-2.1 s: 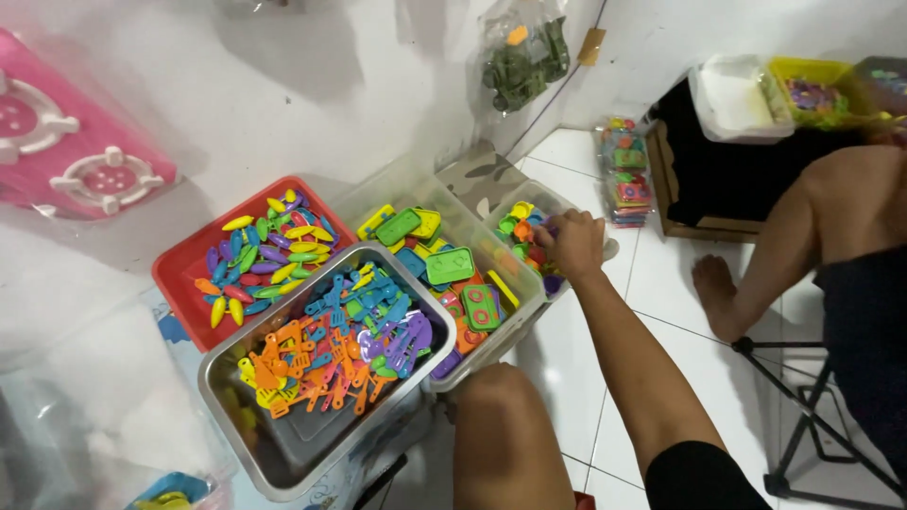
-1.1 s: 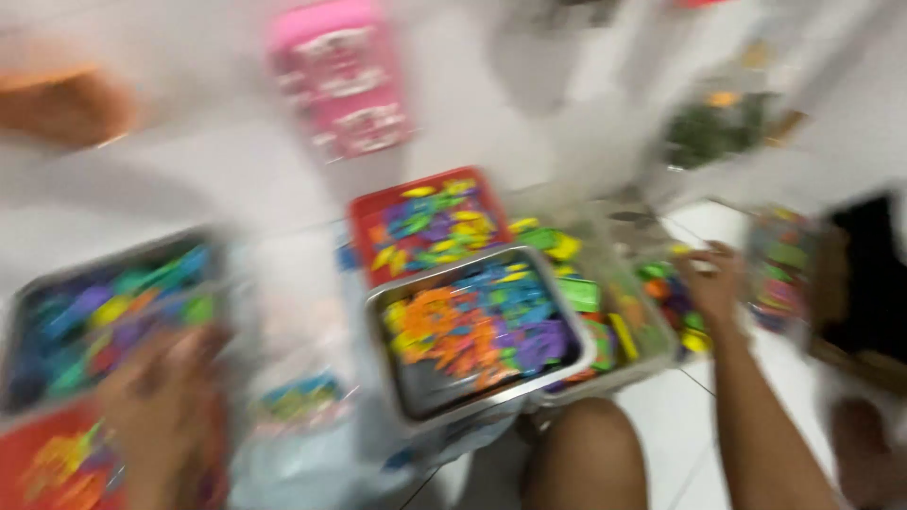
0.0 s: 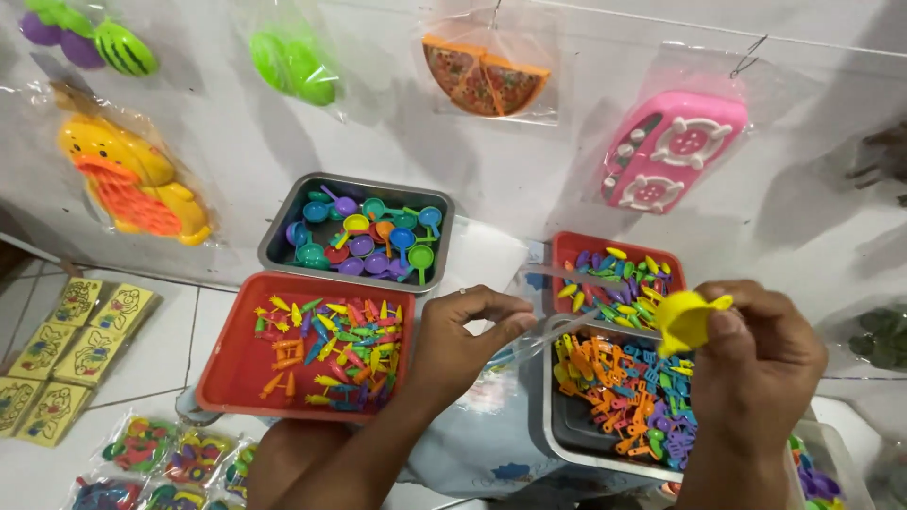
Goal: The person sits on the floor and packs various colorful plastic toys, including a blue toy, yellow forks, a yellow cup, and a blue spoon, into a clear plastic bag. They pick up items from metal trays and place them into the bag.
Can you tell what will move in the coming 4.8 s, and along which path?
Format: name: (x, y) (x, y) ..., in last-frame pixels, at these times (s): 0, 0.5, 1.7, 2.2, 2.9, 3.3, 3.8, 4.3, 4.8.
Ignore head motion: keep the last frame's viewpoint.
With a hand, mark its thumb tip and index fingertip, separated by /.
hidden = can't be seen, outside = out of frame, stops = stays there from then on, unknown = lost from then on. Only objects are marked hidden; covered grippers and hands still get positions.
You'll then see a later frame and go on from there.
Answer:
clear plastic bag with toy pieces: (536, 323) (539, 343) (527, 339) (517, 322) (516, 327) (532, 330) (535, 326) (541, 336) (551, 338)
yellow toy cup: (686, 320) (582, 306) (535, 326) (518, 303) (515, 309) (539, 301) (541, 309) (552, 323) (562, 332)
left hand: (531, 326)/(526, 314) (544, 352)/(542, 339) (543, 342)/(542, 319) (531, 317)/(524, 290) (533, 323)/(525, 287) (538, 348)/(539, 337) (543, 351)/(544, 341) (537, 355)/(547, 350) (540, 359)/(551, 346)
right hand: (715, 314)/(720, 293) (595, 324)/(613, 312) (568, 325)/(564, 318) (543, 320)/(543, 295) (534, 324)/(538, 304) (570, 299)/(572, 292) (566, 301)/(562, 287) (579, 309)/(583, 269) (594, 297)/(594, 292)

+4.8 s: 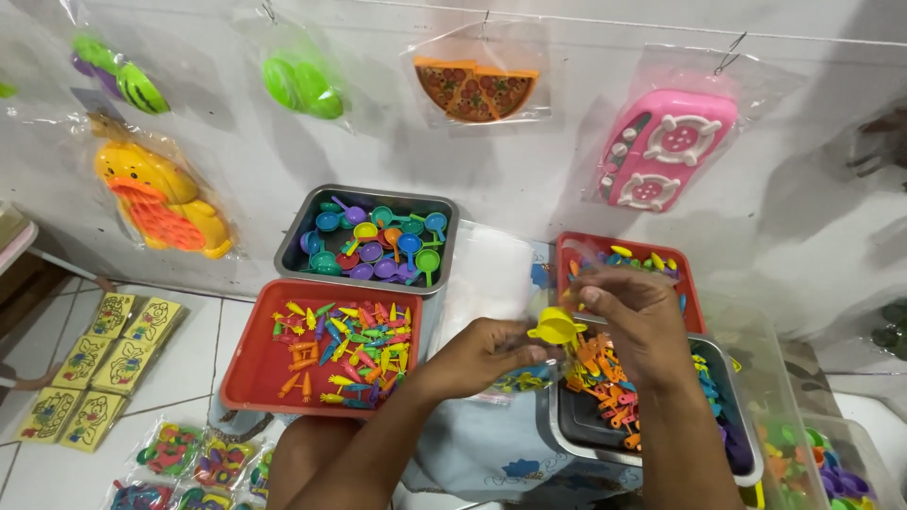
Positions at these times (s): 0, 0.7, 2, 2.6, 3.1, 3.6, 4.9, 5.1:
clear plastic bag with toy pieces: (547, 333) (550, 322) (554, 332) (543, 308) (539, 302) (538, 310) (230, 263) (219, 278)
yellow toy cup: (556, 327) (554, 319) (549, 336) (524, 324) (516, 328) (510, 333) (202, 274) (189, 291)
left hand: (534, 355)/(545, 341) (538, 364)/(545, 332) (551, 376)/(560, 345) (544, 356)/(547, 325) (536, 346)/(537, 314) (534, 356)/(533, 318) (222, 258)/(219, 245) (213, 280)/(213, 267)
right hand: (587, 291)/(587, 285) (570, 295)/(566, 294) (568, 294)/(581, 263) (549, 323)/(550, 312) (546, 323)/(544, 307) (547, 310)/(546, 302) (572, 315)/(565, 296) (512, 324)/(508, 305)

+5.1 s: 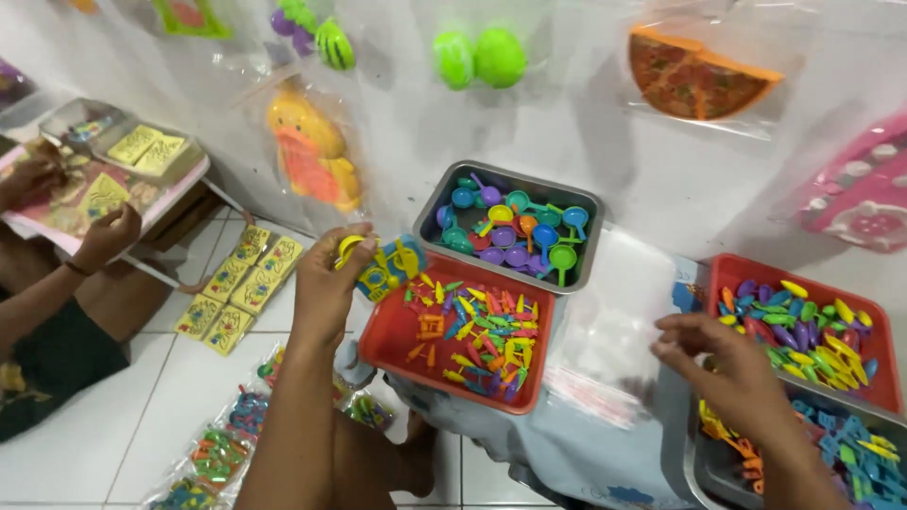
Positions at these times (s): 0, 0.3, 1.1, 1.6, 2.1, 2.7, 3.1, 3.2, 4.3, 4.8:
clear plastic bag with toy pieces: (376, 244) (384, 241) (360, 233) (389, 230) (550, 306) (692, 333) (670, 340) (668, 344) (687, 353) (707, 353)
yellow toy cup: (349, 251) (362, 246) (350, 247) (374, 248) (526, 310) hidden hidden hidden hidden hidden
blue toy pan with handle: hidden hidden hidden hidden (709, 304) (738, 343) (863, 335) (845, 340) (842, 351) (809, 332)
left hand: (371, 245)/(371, 231) (385, 243)/(379, 225) (374, 246)/(369, 228) (397, 246)/(393, 230) (545, 325)/(550, 302) (680, 348)/(694, 329) (670, 328)/(681, 314) (670, 329)/(682, 315) (683, 349)/(691, 345) (688, 367)/(702, 354)
right hand: (661, 351)/(659, 328) (533, 258)/(532, 237) (478, 205)/(473, 191) (464, 202)/(452, 189) (710, 307)/(700, 287) (745, 347)/(744, 327) (864, 343)/(904, 321) (857, 348)/outside (866, 358)/outside (819, 342)/outside

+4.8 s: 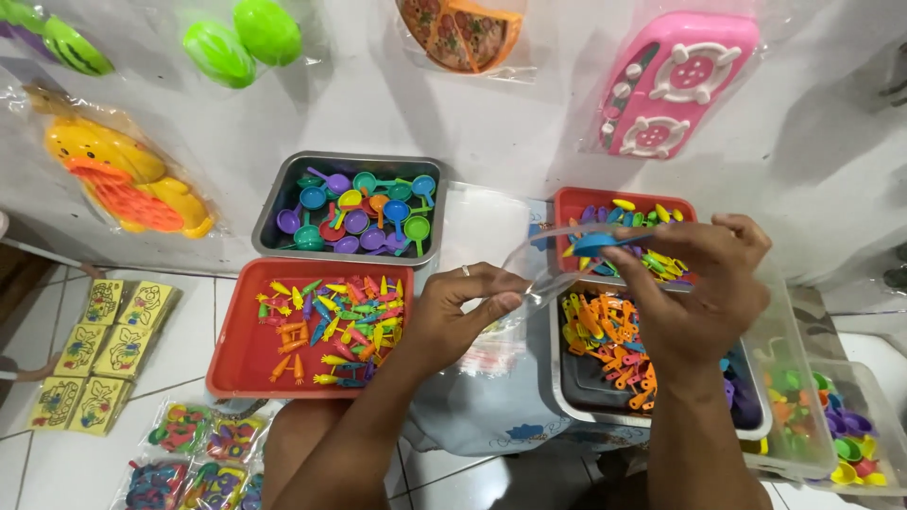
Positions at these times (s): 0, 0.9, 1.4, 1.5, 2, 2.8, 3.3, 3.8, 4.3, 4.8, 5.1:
clear plastic bag with toy pieces: (527, 286) (506, 282) (504, 284) (502, 281) (501, 280) (500, 279) (493, 277) (488, 281) (501, 280) (502, 288) (508, 287)
blue toy pan with handle: (595, 244) (529, 277) (529, 276) (519, 266) (493, 257) (500, 257) (498, 259) (499, 266) (521, 263) (513, 276) (523, 272)
left hand: (517, 303)/(529, 288) (514, 294)/(514, 274) (511, 294)/(512, 273) (509, 292)/(509, 272) (499, 282)/(501, 271) (501, 282)/(505, 270) (489, 270)/(493, 253) (492, 270)/(494, 249) (515, 317)/(510, 264) (511, 306)/(507, 274) (513, 314)/(515, 291)
right hand: (607, 250)/(664, 235) (549, 262)/(562, 251) (548, 258)/(567, 246) (552, 256)/(572, 253) (545, 259)/(547, 258) (544, 267)/(547, 254) (532, 269)/(553, 218) (520, 274)/(523, 247) (534, 259)/(541, 249) (534, 258)/(536, 249) (550, 250)/(548, 245)

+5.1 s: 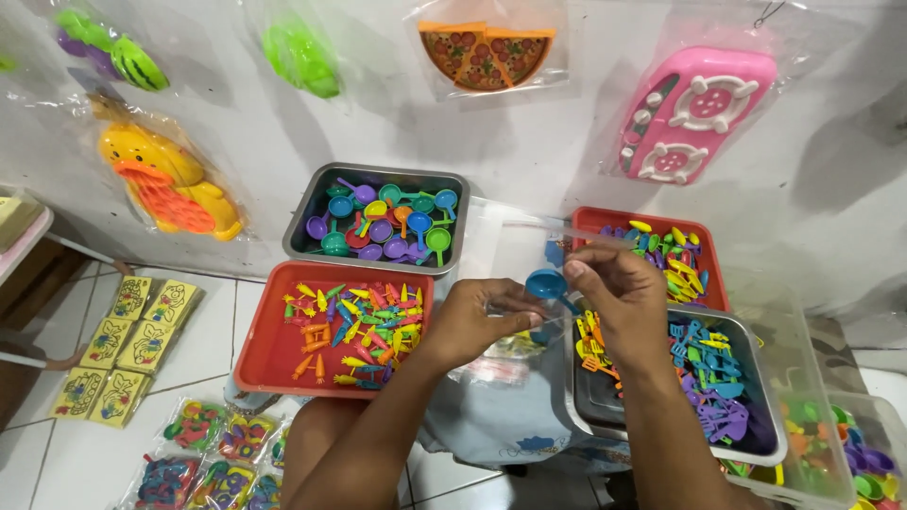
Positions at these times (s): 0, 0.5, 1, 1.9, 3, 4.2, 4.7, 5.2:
yellow toy cup: hidden hidden (516, 323) (512, 320) (506, 307) stops
blue toy pan with handle: (546, 286) (541, 294) (550, 292) (544, 311) (542, 296) (535, 303) (537, 309) (539, 316)
left hand: (534, 326)/(536, 305) (536, 324)/(534, 309) (537, 343)/(539, 300) (536, 338)/(542, 311) (534, 320)/(534, 288) (533, 312)/(531, 275) stops
right hand: (573, 266)/(571, 261) (566, 278)/(566, 265) (548, 281)/(547, 272) (575, 272)/(572, 262) (578, 291)/(583, 281) (553, 294)/(552, 274) (548, 301)/(547, 295) (542, 298)/(530, 285)

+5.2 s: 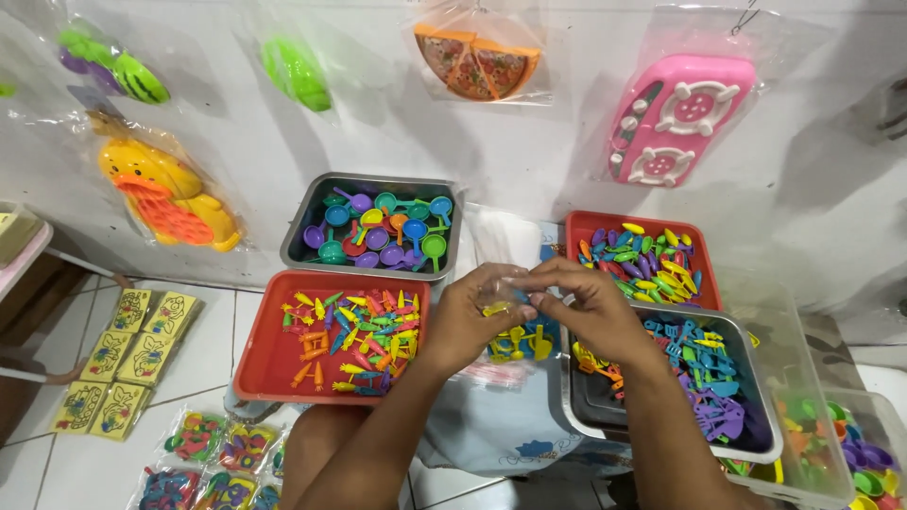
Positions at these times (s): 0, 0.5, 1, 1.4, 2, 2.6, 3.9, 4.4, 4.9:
clear plastic bag with toy pieces: (513, 300) (493, 283) (488, 280) (504, 285) (528, 294) (527, 295) (509, 293) (508, 297) (499, 294)
yellow toy cup: (495, 310) (476, 294) (473, 288) (487, 298) (498, 310) (499, 309) (483, 293) (489, 296) (473, 295)
blue toy pan with handle: (530, 317) (520, 296) (516, 278) (529, 284) (543, 316) (540, 311) (522, 294) (522, 293) (513, 291)
left hand: (528, 316)/(523, 273) (507, 286)/(498, 259) (498, 292)/(488, 253) (516, 308)/(504, 256) (519, 325)/(516, 262) (519, 328)/(515, 264) (513, 316)/(503, 255) (511, 318)/(509, 278) (502, 312)/(498, 278)
right hand: (533, 299)/(520, 287) (530, 316)/(527, 272) (526, 302)/(532, 264) (541, 288)/(541, 267) (566, 270)/(571, 259) (542, 297)/(539, 281) (527, 304)/(529, 277) (536, 292)/(535, 280) (531, 298)/(531, 264)

